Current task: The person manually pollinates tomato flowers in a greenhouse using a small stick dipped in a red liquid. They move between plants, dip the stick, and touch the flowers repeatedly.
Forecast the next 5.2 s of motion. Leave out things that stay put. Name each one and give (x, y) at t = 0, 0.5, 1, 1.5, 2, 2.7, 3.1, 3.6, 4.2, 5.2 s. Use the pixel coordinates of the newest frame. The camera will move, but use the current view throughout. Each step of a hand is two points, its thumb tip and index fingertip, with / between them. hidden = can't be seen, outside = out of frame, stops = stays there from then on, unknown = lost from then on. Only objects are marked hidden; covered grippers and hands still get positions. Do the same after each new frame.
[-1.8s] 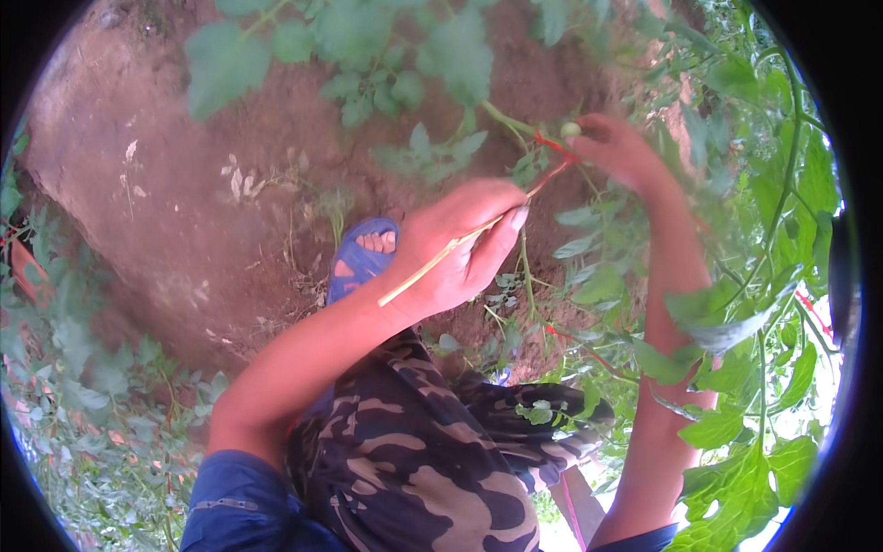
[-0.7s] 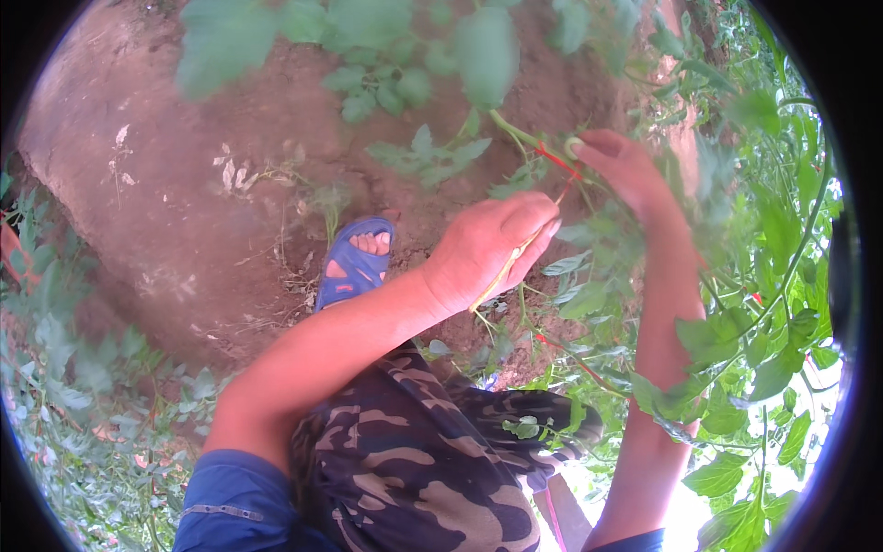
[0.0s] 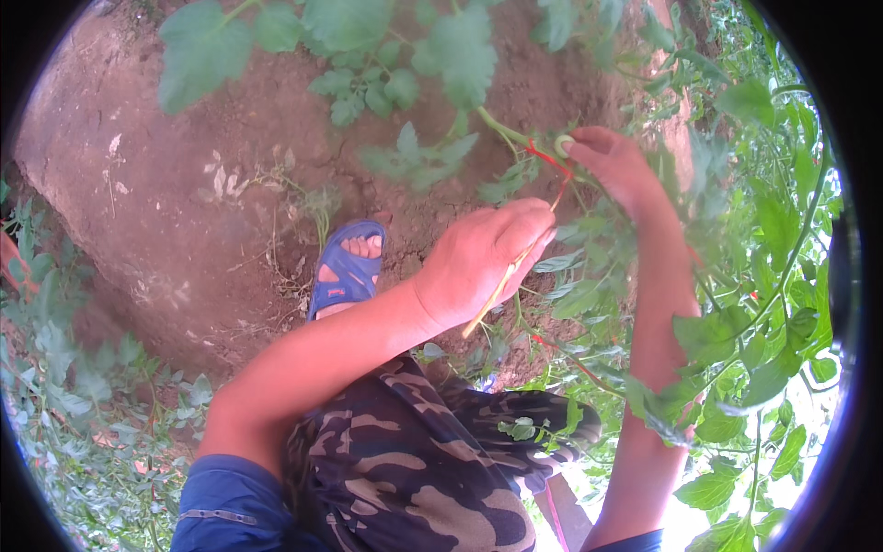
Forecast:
thin wooden stick with red tip: (519, 259) (512, 255) (518, 243) (515, 248) (514, 252) (510, 254) (376, 291) (49, 290) (255, 31) outside
left hand: (542, 240)/(546, 222) (535, 236)/(541, 215) (539, 229)/(544, 208) (537, 233)/(542, 210) (539, 234)/(547, 211) (534, 240)/(544, 212) (388, 286)/(394, 261) (83, 436)/(31, 369) outside outside
right hand: (564, 144)/(573, 136) (563, 144)/(572, 134) (563, 143)/(573, 135) (564, 145)/(574, 137) (562, 143)/(574, 135) (562, 145)/(571, 137) (552, 147)/(563, 133) (394, 40)/outside (542, 73)/(536, 2) (568, 76)/(567, 16)

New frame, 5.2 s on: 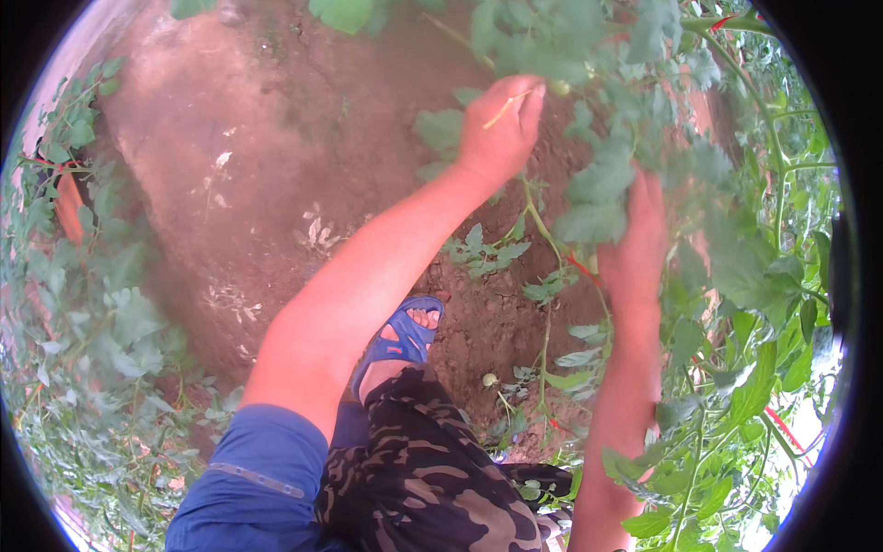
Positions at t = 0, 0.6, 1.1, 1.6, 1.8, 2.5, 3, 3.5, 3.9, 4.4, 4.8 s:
thin wooden stick with red tip: (513, 101) (509, 100) (508, 100) (509, 104) (507, 104) (326, 218) (433, 405) (532, 545) outside outside outside
white cup of red liquid: hidden hidden hidden hidden hidden hidden hidden (480, 508) (480, 508) (485, 506) outside
left hand: (541, 95)/(537, 92) (544, 96)/(540, 93) (546, 94)/(537, 88) (546, 98)/(541, 84) (544, 94)/(538, 83) (331, 215)/(342, 191) unknown
right hand: (612, 208)/(619, 159) (603, 212)/(623, 155) (603, 212)/(620, 155) (611, 205)/(625, 153) (620, 203)/(627, 162) (594, 211)/(602, 156) (490, 415)/(495, 378) (508, 538)/(518, 531) (448, 469)/(454, 493) (466, 471)/(471, 485) (512, 524)/(535, 528)

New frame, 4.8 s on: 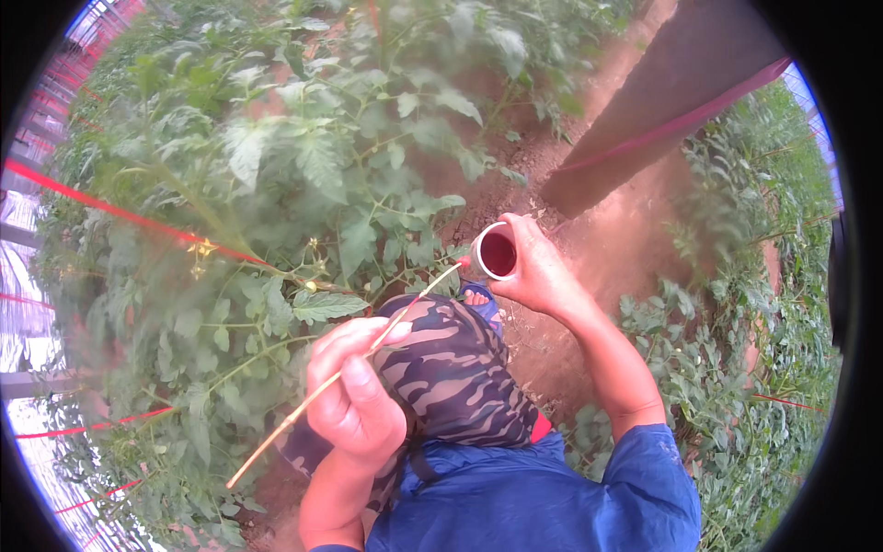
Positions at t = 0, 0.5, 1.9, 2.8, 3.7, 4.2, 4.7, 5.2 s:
thin wooden stick with red tip: (350, 367) (298, 361) (347, 363) (682, 486) (798, 162) (740, 67) (721, 41) (706, 20)
white cup of red liquid: (495, 253) (303, 345) (341, 255) (817, 357) hidden (737, 15) (715, 0) outside
left hand: (349, 363)/(363, 324) (309, 347)/(311, 330) (358, 365)/(349, 344) unknown
right hand: (496, 279)/(505, 217) (382, 319)/(348, 241) (369, 323)/(360, 298) (695, 420)/(720, 390) (782, 143)/(781, 138) (730, 59)/(727, 55) (714, 36)/(711, 32) (695, 16)/(696, 18)

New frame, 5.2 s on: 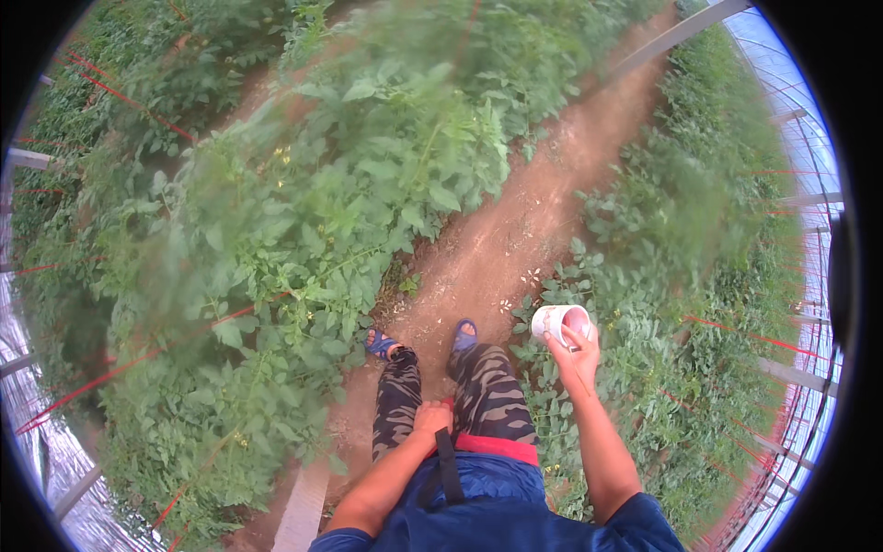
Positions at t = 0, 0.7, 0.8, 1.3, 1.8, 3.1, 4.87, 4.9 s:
thin wooden stick with red tip: (570, 345) (518, 281) (513, 276) (494, 254) (494, 250) (486, 229) hidden hidden
white cup of red liquid: (561, 326) (533, 224) (526, 223) (502, 240) (498, 241) (504, 241) (501, 234) (501, 234)
left hand: (451, 414)/(443, 412) (449, 320)/(447, 322) (445, 313)/(442, 314) (481, 271)/(477, 254) (496, 247)/(497, 242) (493, 229)/(487, 237) (386, 233)/(384, 232) (387, 230)/(385, 229)
right hand: (547, 340)/(558, 327) (518, 230)/(525, 223) (512, 229)/(518, 224) (492, 245)/(498, 238) (491, 246)/(501, 232) (491, 246)/(514, 230) (434, 212)/(431, 211) (432, 214)/(429, 212)

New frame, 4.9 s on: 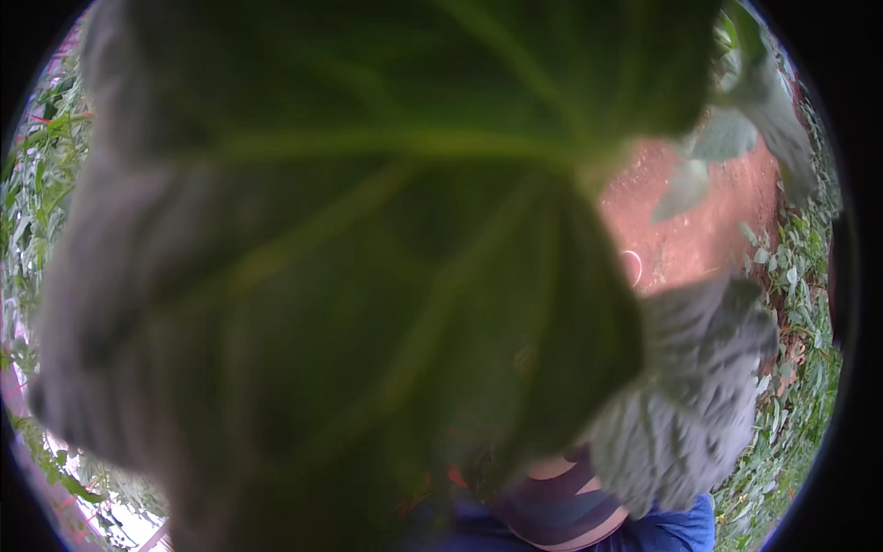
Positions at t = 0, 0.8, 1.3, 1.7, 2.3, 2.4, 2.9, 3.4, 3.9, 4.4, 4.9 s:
thin wooden stick with red tip: hidden (445, 164) (445, 149) (450, 151) (448, 125) (446, 123) (428, 174) (407, 236) (317, 316) (301, 452) (311, 500)
left hand: (337, 211)/(347, 209) (454, 150)/(446, 142) (456, 145)/(450, 143) (453, 148)/(453, 133) (462, 147)/(461, 132) (460, 145)/(457, 130) (455, 138)/(451, 126) (430, 190)/(417, 175) (326, 323)/(312, 306) (310, 443)/(292, 447) (325, 480)/(301, 484)
right hand: (484, 188)/(479, 183) (504, 192)/(506, 191) (494, 192)/(495, 187) (503, 196)/(505, 198) (499, 191)/(501, 191) (499, 193)/(500, 191) (499, 192)/(500, 188) (499, 192)/(497, 187) (409, 156)/(415, 124) (403, 71)/(403, 63) (422, 28)/(419, 25)

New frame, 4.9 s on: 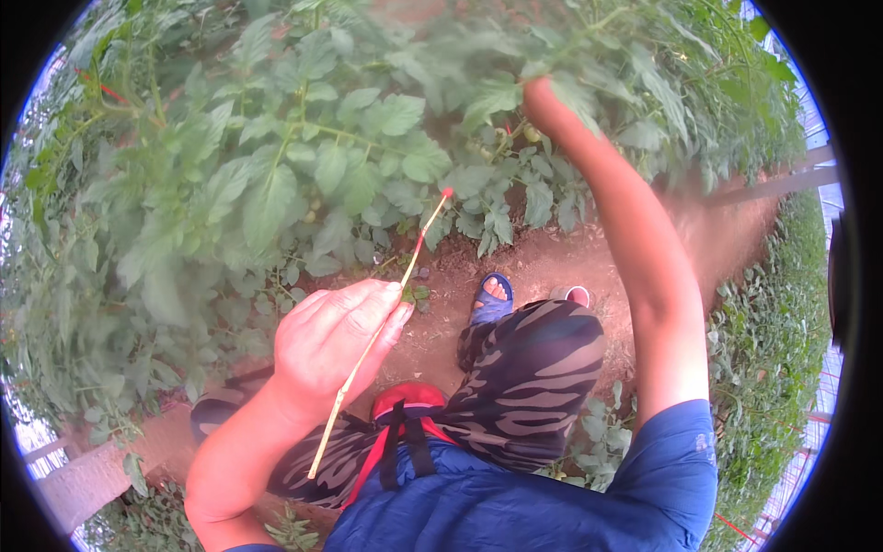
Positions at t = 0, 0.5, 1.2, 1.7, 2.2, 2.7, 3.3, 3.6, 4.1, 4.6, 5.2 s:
thin wooden stick with red tip: (378, 331) (377, 350) (375, 325) (387, 314) (388, 295) (449, 175) (472, 138) stops
left hand: (397, 315)/(396, 297) (398, 323)/(385, 301) (391, 308)/(388, 287) (401, 298)/(400, 279) (390, 299)/(393, 277) (459, 181)/(463, 156) (498, 136)/(494, 123) (499, 132)/(495, 119) (510, 132)/(502, 121) (504, 130)/(497, 119) (509, 126)/(502, 115)
right hand: (517, 93)/(514, 90) (532, 92)/(534, 83) (544, 99)/(540, 78) (549, 83)/(548, 75) (535, 159)/(536, 124) (512, 139)/(518, 123) (486, 151)/(499, 122) stops

